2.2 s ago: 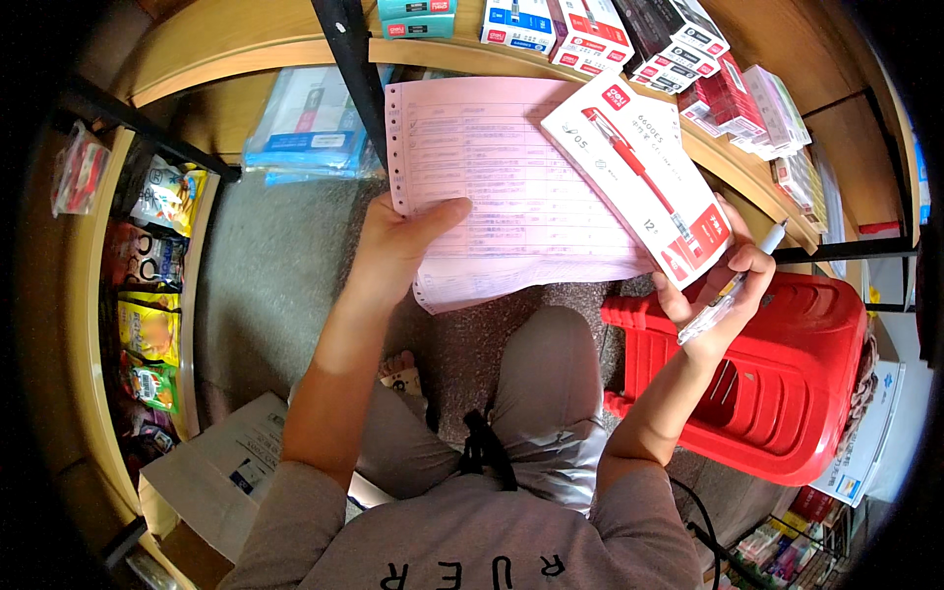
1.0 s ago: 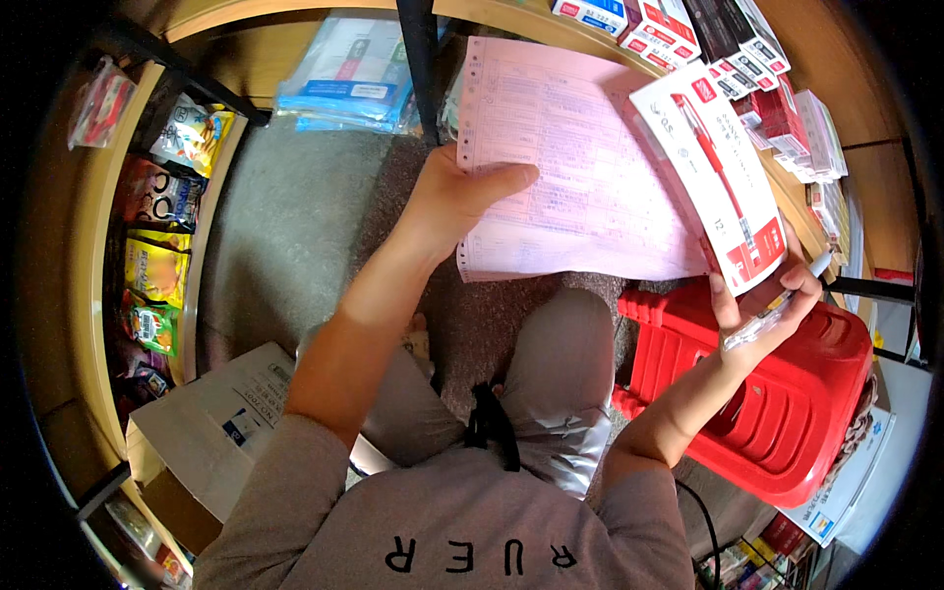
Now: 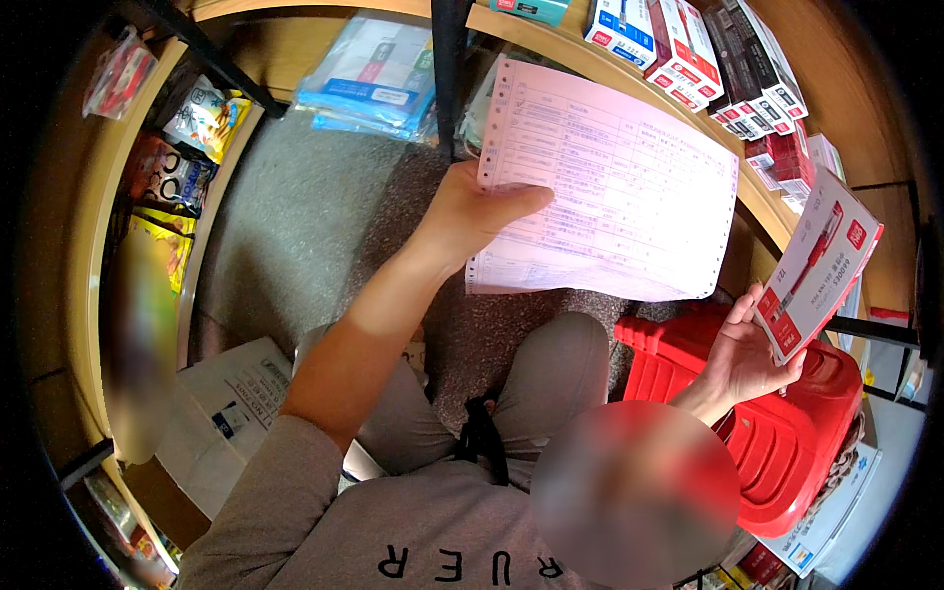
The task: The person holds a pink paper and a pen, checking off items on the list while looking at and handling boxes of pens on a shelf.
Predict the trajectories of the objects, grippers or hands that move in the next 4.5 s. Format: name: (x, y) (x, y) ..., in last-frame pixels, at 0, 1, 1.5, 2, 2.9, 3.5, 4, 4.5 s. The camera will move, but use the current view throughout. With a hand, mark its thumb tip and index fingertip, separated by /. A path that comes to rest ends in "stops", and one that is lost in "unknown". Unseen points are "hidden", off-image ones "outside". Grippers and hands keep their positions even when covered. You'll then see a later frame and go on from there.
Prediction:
red and white pen box: (819, 265) (726, 236) (713, 235) (707, 237) (702, 237) (720, 239) (727, 241) (729, 238)
left hand: (548, 199)/(550, 175) (518, 190)/(519, 166) unknown
right hand: (804, 359)/(800, 293) (754, 321)/(747, 285) (749, 319)/(750, 283) (745, 324)/(746, 284) (742, 326)/(747, 282) (749, 331)/(756, 284) stops

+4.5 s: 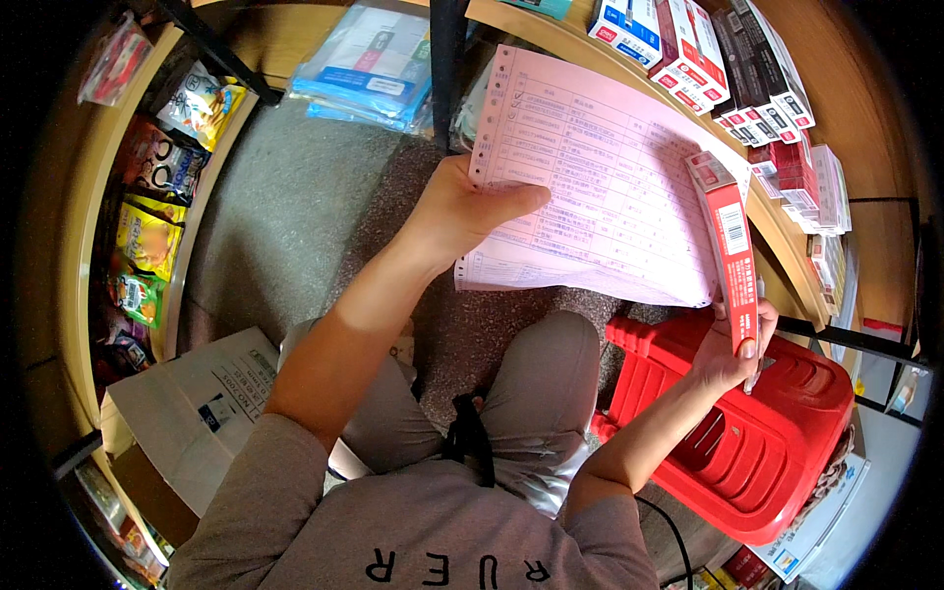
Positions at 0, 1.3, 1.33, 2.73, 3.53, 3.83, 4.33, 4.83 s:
clear pen with grey grip: (758, 342) (760, 369) (759, 371) (759, 385) (762, 394) (769, 394) (770, 382) (780, 211)
red and white pen box: (727, 248) (738, 238) (740, 241) (748, 250) (756, 255) (788, 258) (777, 255) (723, 68)
left hand: (543, 198)/(547, 176) (540, 188)/(545, 168) (539, 187)/(544, 168) (527, 174)/(541, 164) (519, 172)/(532, 160) (509, 170)/(526, 158) (506, 174)/(521, 162) (501, 172)/(515, 164)
right hand: (750, 343)/(757, 299) (761, 340)/(765, 289) (761, 339)/(765, 289) (763, 360)/(776, 301) (764, 367)/(773, 311) (784, 365)/(784, 312) (782, 351)/(782, 311) (743, 145)/(787, 169)

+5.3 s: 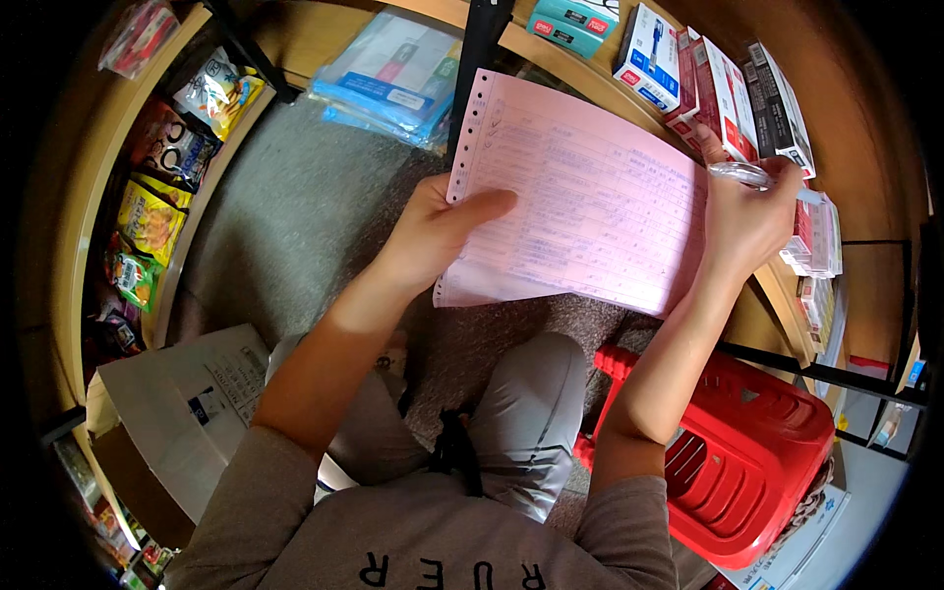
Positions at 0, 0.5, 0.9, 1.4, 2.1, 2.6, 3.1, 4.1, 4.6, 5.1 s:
pink paper list: (575, 199) (580, 196) (597, 195) (603, 193) (599, 189) (598, 194) (599, 207) (602, 202) (601, 207) (592, 211)
clear pen with grey grip: (745, 176) (742, 305) (552, 323) (567, 305) (563, 290) (631, 325) (666, 328) (648, 316) (648, 320) (660, 308)
left hand: (506, 200)/(519, 192) (506, 196)/(520, 188) (514, 198)/(529, 190) (515, 212)/(534, 200) (517, 219)/(536, 205) (522, 214)/(533, 195) stops
right hand: (704, 137)/(768, 170) (763, 237)/(747, 191) (534, 279)/(555, 260) (536, 243)/(551, 223) (529, 232)/(544, 212) (610, 273)/(631, 262) (654, 280)/(671, 275) (637, 272)/(654, 258) (638, 274)/(654, 261) (650, 258)/(664, 250)

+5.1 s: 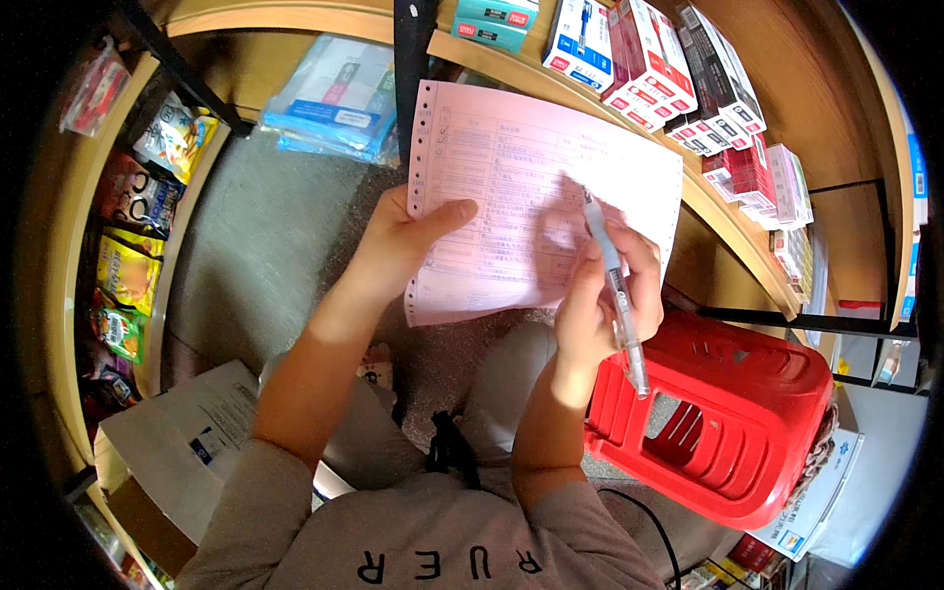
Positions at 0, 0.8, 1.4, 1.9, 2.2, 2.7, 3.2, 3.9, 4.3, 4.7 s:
pink paper list: (538, 204) (517, 208) (509, 212) (502, 213) (488, 213) (504, 234) (531, 231) (540, 238) (532, 231) (532, 224)
clear pen with grey grip: (617, 288) (577, 75) (568, 66) (553, 52) (561, 77) (604, 91) (787, 342) (713, 390) stops
blue and white pen box: (581, 41) (574, 24) (572, 25) (583, 19) (561, 34) (578, 50) (815, 213) (702, 286) (681, 282) (674, 290)
left hand: (471, 210)/(481, 194) (458, 217)/(471, 201) (452, 222)/(464, 208) (455, 221)/(469, 206) (456, 229)/(467, 213) (461, 231)/(472, 214) (466, 237)/(477, 220) (476, 230)/(488, 214) (480, 222)/(490, 208) (482, 220)/(493, 206)
right hand: (599, 240)/(613, 230) (582, 76)/(585, 45) (559, 69)/(571, 41) (537, 49)/(560, 29) (533, 84)/(566, 59) (603, 104)/(589, 66) (803, 288)/(824, 301) (723, 342)/(713, 324) (718, 337)/(707, 317) (714, 339)/(703, 312)

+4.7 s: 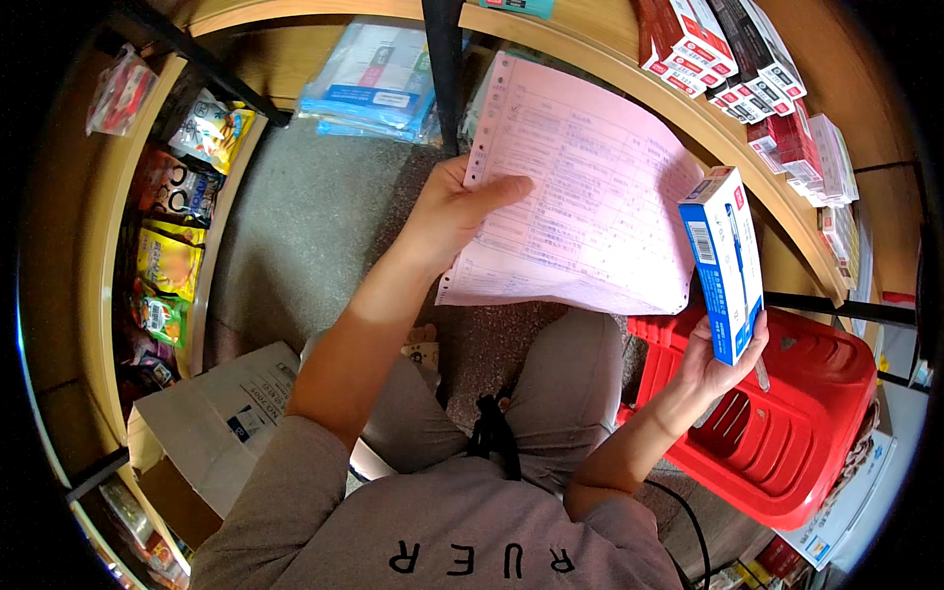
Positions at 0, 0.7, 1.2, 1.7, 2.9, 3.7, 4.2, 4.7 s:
pink paper list: (575, 189) (573, 206) (558, 195) (570, 203) (563, 203) (555, 202) (555, 181) (587, 177)
clear pen with grey grip: (760, 366) (738, 340) (728, 323) (730, 324) (627, 76) (643, 71) (603, 275) (559, 266)
blue and white pen box: (724, 263) (719, 261) (690, 249) (692, 250) (610, 29) (610, 15) stops
left hand: (523, 185)/(534, 172) (503, 180)/(505, 157) (490, 171)/(487, 142) (500, 176)/(503, 154) (514, 187)/(523, 175) (498, 184)/(507, 171) (508, 191)/(521, 173) (516, 192)/(532, 175)
right hand: (765, 316)/(754, 286) (741, 296)/(730, 267) (717, 285)/(709, 272) (717, 285)/(708, 271) (625, 62)/(626, 38) (615, 41)/(624, 14) (569, 233)/(584, 208) (530, 208)/(547, 193)

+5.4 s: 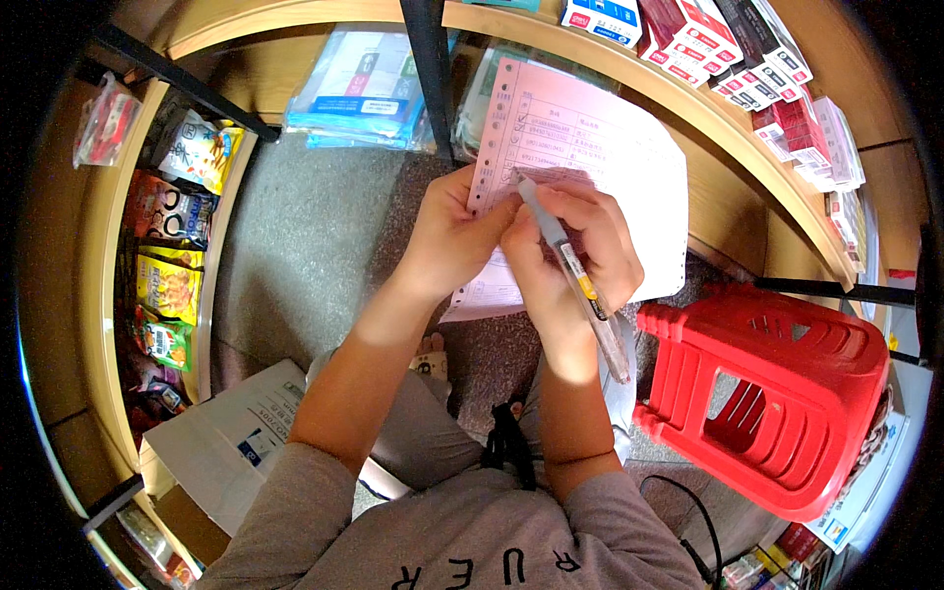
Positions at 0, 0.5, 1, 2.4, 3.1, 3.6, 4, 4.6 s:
pink paper list: (587, 177) (582, 167) (571, 163) (606, 219) (639, 215) (628, 211) (628, 198) (622, 197)
clear pen with grey grip: (571, 273) (594, 265) (588, 266) (759, 295) (767, 318) (779, 301) (770, 283) (757, 292)
left hand: (517, 202)/(534, 178) (516, 199)/(532, 171) (521, 200)/(535, 173) (518, 204)/(528, 178) (516, 210)/(523, 192) (514, 209)/(518, 174) (538, 207)/(544, 178) (535, 204)/(544, 178)
right hand: (526, 221)/(547, 195) (530, 194)/(546, 181) (528, 191)/(538, 180) (711, 252)/(724, 235) (722, 249)/(737, 247) (735, 246)/(743, 217) (735, 217)/(738, 200) (723, 239)/(734, 210)

